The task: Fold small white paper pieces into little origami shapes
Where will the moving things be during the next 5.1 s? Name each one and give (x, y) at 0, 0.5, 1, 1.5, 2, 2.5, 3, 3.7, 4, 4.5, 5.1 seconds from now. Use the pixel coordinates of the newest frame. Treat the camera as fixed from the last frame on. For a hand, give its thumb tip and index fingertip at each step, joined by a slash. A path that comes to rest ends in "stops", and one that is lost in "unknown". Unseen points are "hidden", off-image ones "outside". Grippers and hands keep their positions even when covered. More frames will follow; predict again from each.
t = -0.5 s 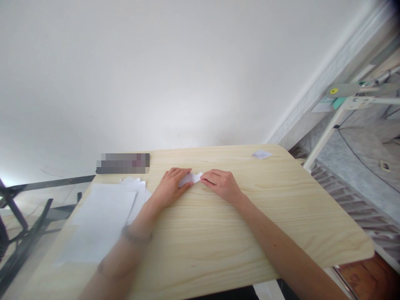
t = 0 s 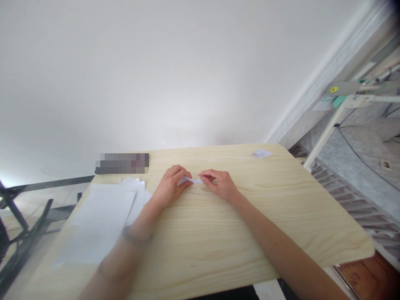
small folded white paper: (192, 181) (196, 180) (196, 174) (193, 177) (195, 178) (196, 171) (197, 173) (196, 173) (189, 182) (186, 186) (185, 190)
right hand: (204, 179)/(198, 178) (206, 176)/(203, 173) (210, 171)/(206, 168) (202, 179)/(197, 174) (203, 179)/(199, 179) (206, 174)/(202, 171) (206, 175)/(202, 170) (208, 172)/(208, 168) (204, 178)/(201, 177) (202, 183)/(199, 181) (200, 184)/(199, 182)

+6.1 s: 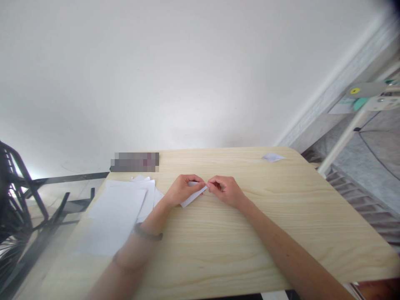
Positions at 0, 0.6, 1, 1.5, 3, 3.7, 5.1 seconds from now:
small folded white paper: (193, 193) (194, 193) (194, 193) (194, 193) (203, 176) (208, 170) (214, 179)
left hand: (205, 184)/(205, 188) (205, 184)/(205, 188) (205, 184)/(205, 188) (204, 184)/(206, 188) (201, 179)/(199, 174) (198, 176)/(193, 172) (202, 180)/(201, 175)
right hand: (210, 186)/(208, 189) (211, 188)/(208, 190) (211, 188)/(209, 191) (211, 187)/(209, 190) (219, 176)/(215, 180) (218, 173)/(214, 175) (210, 183)/(209, 176)

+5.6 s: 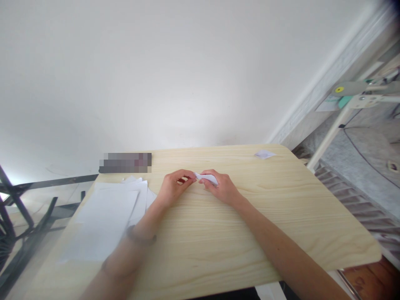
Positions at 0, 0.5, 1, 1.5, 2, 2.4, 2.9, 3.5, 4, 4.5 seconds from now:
right hand: (204, 182)/(201, 175) (203, 182)/(199, 177) (203, 184)/(198, 179) (203, 183)/(198, 178) (204, 183)/(198, 179) (204, 183)/(199, 179) (204, 183)/(200, 180) (205, 183)/(200, 179) (204, 183)/(199, 180) (203, 182)/(203, 188)

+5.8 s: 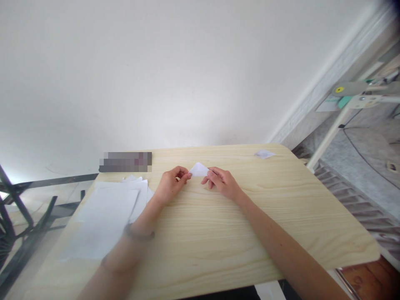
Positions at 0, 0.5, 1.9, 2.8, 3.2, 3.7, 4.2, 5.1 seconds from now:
small folded white paper: (199, 171) (201, 172) (199, 176) (194, 189) (194, 188) (200, 172) (200, 172) (197, 179)
left hand: (191, 175)/(190, 176) (194, 177)/(194, 178) (196, 180)/(195, 190) (196, 179)/(188, 192) (196, 180)/(197, 185) (194, 177)/(198, 186) (194, 177)/(197, 186) (193, 175)/(194, 176)
right hand: (209, 173)/(204, 176) (211, 171)/(208, 178) (209, 174)/(207, 182) (204, 182)/(205, 191) (204, 183)/(206, 191) (211, 172)/(210, 180) (211, 171)/(209, 178) (206, 184)/(204, 184)

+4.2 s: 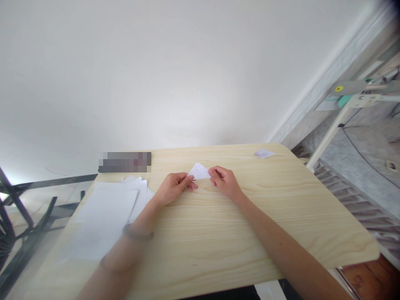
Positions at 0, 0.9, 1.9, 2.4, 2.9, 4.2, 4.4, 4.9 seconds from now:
small folded white paper: (199, 172) (196, 179) (197, 179) (201, 182) (196, 187) (194, 187) (194, 187) (196, 179)
left hand: (193, 177)/(196, 186) (192, 175)/(193, 176) (193, 177)/(194, 172) (194, 177)/(197, 173) (196, 175)/(196, 185) (194, 178)/(197, 180) (194, 177)/(197, 179) (196, 180)/(200, 183)
right hand: (210, 171)/(208, 178) (205, 184)/(203, 184) (205, 184)/(204, 186) (204, 184)/(208, 188) (201, 186)/(205, 189) (201, 181)/(204, 188) (201, 180)/(204, 188) (205, 177)/(204, 183)

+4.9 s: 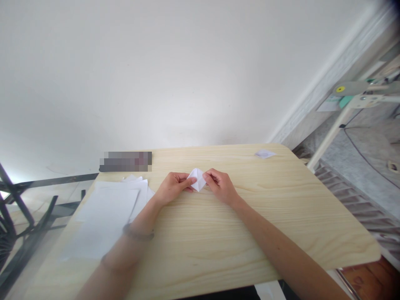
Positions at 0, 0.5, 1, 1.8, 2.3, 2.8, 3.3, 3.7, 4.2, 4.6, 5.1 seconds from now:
small folded white paper: (197, 179) (195, 178) (197, 178) (194, 187) (195, 179) (199, 177) (199, 180) (200, 181) (199, 176) stops
left hand: (197, 180)/(200, 183) (199, 185)/(199, 181) (194, 176)/(198, 181) (194, 177)/(196, 180) (198, 183)/(198, 181) (196, 186)/(199, 176) (197, 186)/(198, 180) (195, 182)/(198, 180) (193, 177)/(195, 175) (193, 174)/(194, 173) (196, 178)/(194, 178)
right hand: (206, 176)/(205, 183) (204, 177)/(203, 182) (205, 177)/(205, 183) (202, 182)/(203, 188) (204, 177)/(204, 183) (205, 177)/(207, 177) (205, 185)/(201, 179) (206, 177)/(203, 180) (207, 176)/(205, 175) stops

